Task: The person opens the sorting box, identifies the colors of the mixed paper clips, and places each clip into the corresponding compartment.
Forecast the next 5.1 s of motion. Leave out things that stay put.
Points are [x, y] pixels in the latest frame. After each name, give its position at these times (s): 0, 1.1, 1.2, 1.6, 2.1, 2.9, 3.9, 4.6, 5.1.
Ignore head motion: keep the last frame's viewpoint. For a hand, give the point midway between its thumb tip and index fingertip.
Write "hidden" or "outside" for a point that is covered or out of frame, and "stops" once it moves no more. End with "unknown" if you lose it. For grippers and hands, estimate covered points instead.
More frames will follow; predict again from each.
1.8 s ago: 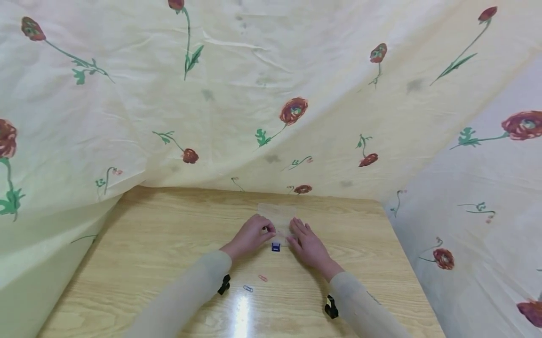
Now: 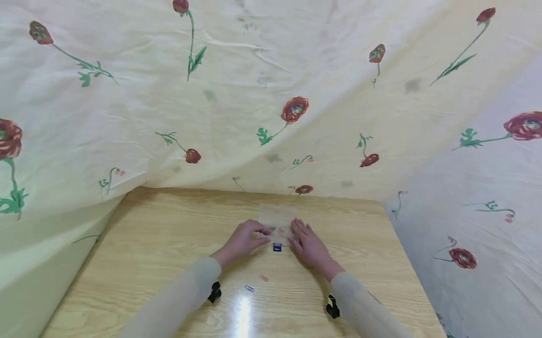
left hand: [279, 237] [260, 265] [260, 266] [260, 276] [261, 282] [260, 286] [259, 284] [259, 276] [265, 244]

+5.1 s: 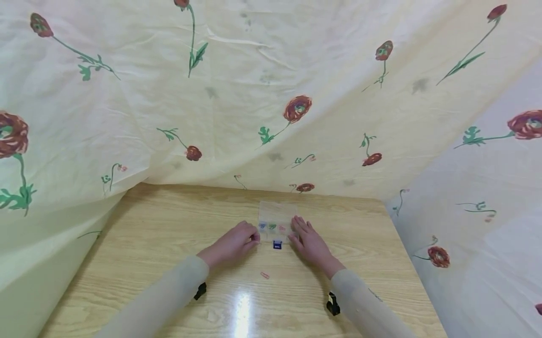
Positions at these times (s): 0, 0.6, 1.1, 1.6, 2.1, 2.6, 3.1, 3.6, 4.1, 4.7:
left hand: [266, 244] [273, 227] [273, 226] [274, 236] [269, 250] [271, 262] [274, 269] [277, 275] [276, 278] [275, 279]

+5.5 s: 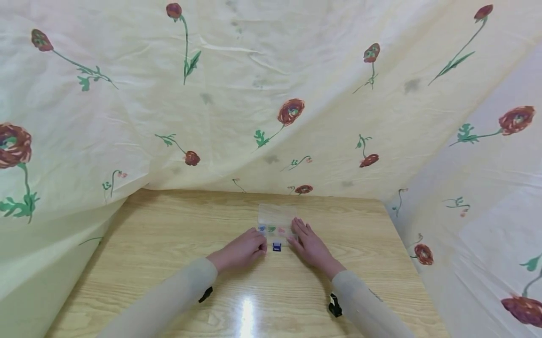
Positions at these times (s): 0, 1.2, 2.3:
left hand: [273, 252] [292, 227] [267, 227]

